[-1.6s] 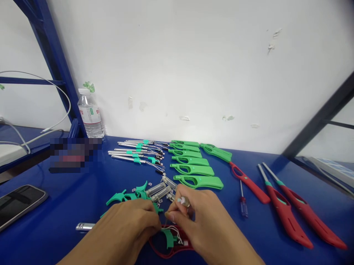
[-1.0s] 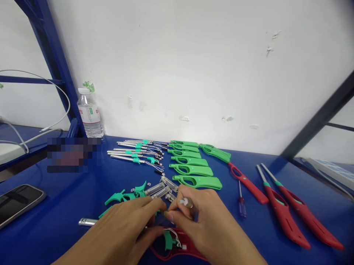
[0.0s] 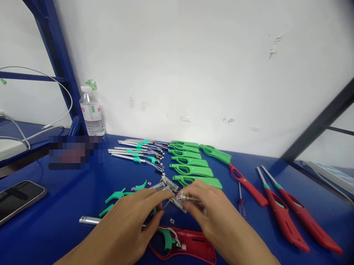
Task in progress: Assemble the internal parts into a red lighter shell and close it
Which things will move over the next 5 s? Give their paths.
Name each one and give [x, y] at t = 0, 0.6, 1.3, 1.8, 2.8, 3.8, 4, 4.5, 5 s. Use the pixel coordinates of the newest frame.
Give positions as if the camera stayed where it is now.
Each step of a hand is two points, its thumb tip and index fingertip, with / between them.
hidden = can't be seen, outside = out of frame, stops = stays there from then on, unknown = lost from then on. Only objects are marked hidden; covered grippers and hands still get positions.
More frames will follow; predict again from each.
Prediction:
clear plastic fuel tank: [189, 198] [188, 200] [184, 203] [183, 206] hidden [184, 210] [184, 210] [184, 210] [190, 217]
left hand: [156, 204]/[175, 196] [157, 207]/[176, 200] [159, 206]/[173, 210] [161, 209]/[172, 216] [164, 204]/[171, 219] [158, 202]/[160, 213] [159, 202]/[160, 214] [159, 201]/[161, 214] [163, 210]/[169, 222]
right hand: [183, 200]/[176, 208] [183, 200]/[173, 206] [184, 203]/[165, 205] [182, 206]/[164, 211] unknown

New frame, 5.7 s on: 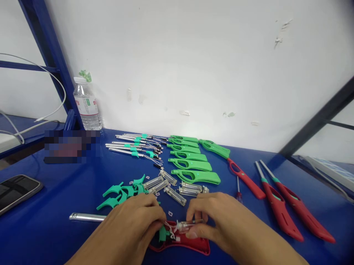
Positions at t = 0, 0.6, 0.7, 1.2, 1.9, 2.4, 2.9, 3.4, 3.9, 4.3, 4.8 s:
clear plastic fuel tank: [188, 225] [192, 225] [192, 224] [190, 222] [192, 218] [192, 219] [191, 218] [191, 217] [192, 219] stops
left hand: [156, 220]/[163, 234] [157, 241]/[166, 234] [156, 240]/[167, 225] [158, 237]/[163, 236] [155, 233]/[163, 238] [174, 225]/[168, 222] [155, 234]/[165, 237] stops
right hand: [187, 236]/[187, 231] [194, 235]/[191, 228] [195, 233]/[192, 228] [196, 231]/[192, 226] [198, 227]/[186, 216] [193, 228]/[190, 227] [192, 225]/[188, 223] [189, 226]/[190, 227] [193, 227]/[189, 226] [193, 228]/[188, 225] [187, 232]/[188, 235]

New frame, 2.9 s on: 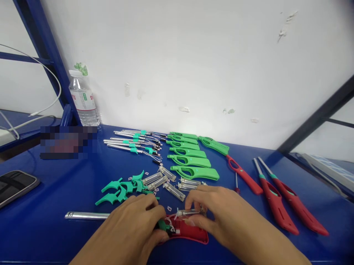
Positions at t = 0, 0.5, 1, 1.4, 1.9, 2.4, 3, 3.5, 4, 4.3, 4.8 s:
left hand: [154, 228]/[164, 231] [154, 228]/[163, 230] [155, 229]/[163, 233] [153, 229]/[162, 230] [154, 229]/[162, 230] [153, 228]/[162, 230] [159, 215]/[166, 225] [163, 207]/[171, 225] [160, 213]/[167, 229] [160, 212]/[167, 229] [160, 216]/[169, 228]
right hand: [190, 220]/[187, 218] [188, 221]/[188, 222] [191, 222]/[188, 221] [192, 223]/[187, 220] [185, 227]/[187, 229] [187, 225]/[185, 232] [193, 218]/[192, 219] [193, 217]/[194, 220] [194, 213]/[193, 222] [193, 211]/[194, 225] [197, 211]/[191, 226]

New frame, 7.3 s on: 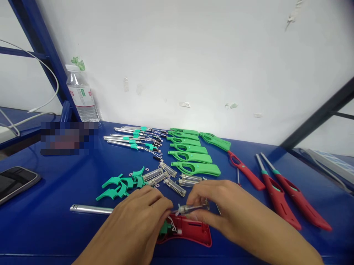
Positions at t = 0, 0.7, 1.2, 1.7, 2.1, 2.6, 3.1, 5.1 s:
clear plastic fuel tank: [192, 208] [192, 214] [192, 218] [190, 221] [188, 222] [186, 225] [184, 225] [194, 224]
left hand: [156, 203]/[169, 220] [144, 212]/[154, 229] [147, 208]/[155, 230] [138, 224]/[160, 230] [134, 219]/[161, 220] [137, 221]/[162, 224] [136, 222]/[163, 222] unknown
right hand: [188, 216]/[190, 216] [186, 222]/[188, 221] [186, 220]/[188, 229] [184, 218]/[192, 233] [191, 224]/[192, 231] [188, 215]/[186, 222] [189, 215]/[184, 221] [250, 178]/[244, 169]

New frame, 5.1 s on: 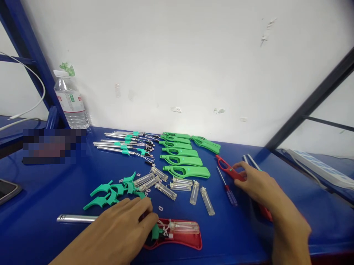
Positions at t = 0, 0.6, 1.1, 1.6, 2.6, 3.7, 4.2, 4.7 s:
red lighter body with metal nozzle and green trigger: hidden [162, 232] [162, 232] [162, 232] [156, 232] [155, 234] [155, 232] [159, 215]
red lighter shell cover: [233, 173] [233, 173] [235, 174] [236, 172] [169, 232] [167, 232] [169, 232] [173, 209]
right hand: [238, 179]/[233, 170] [239, 181]/[233, 174] [240, 181]/[235, 173] [240, 181]/[236, 171] [202, 249]/[186, 247] [195, 249]/[185, 242] [192, 253]/[182, 229] [180, 229]/[191, 226]

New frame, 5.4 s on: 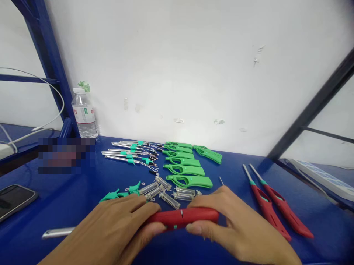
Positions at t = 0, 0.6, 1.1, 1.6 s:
red lighter body with metal nozzle and green trigger: [165, 225] [167, 226] [189, 209] [191, 214]
red lighter shell cover: [180, 217] [181, 220] [204, 207] [206, 211]
left hand: [149, 232]/[153, 212] [151, 218]/[154, 211] [157, 210]/[153, 204] [157, 210]/[159, 217]
right hand: [181, 221]/[189, 230] [168, 235]/[172, 228] [191, 213]/[189, 211] [192, 221]/[190, 222]

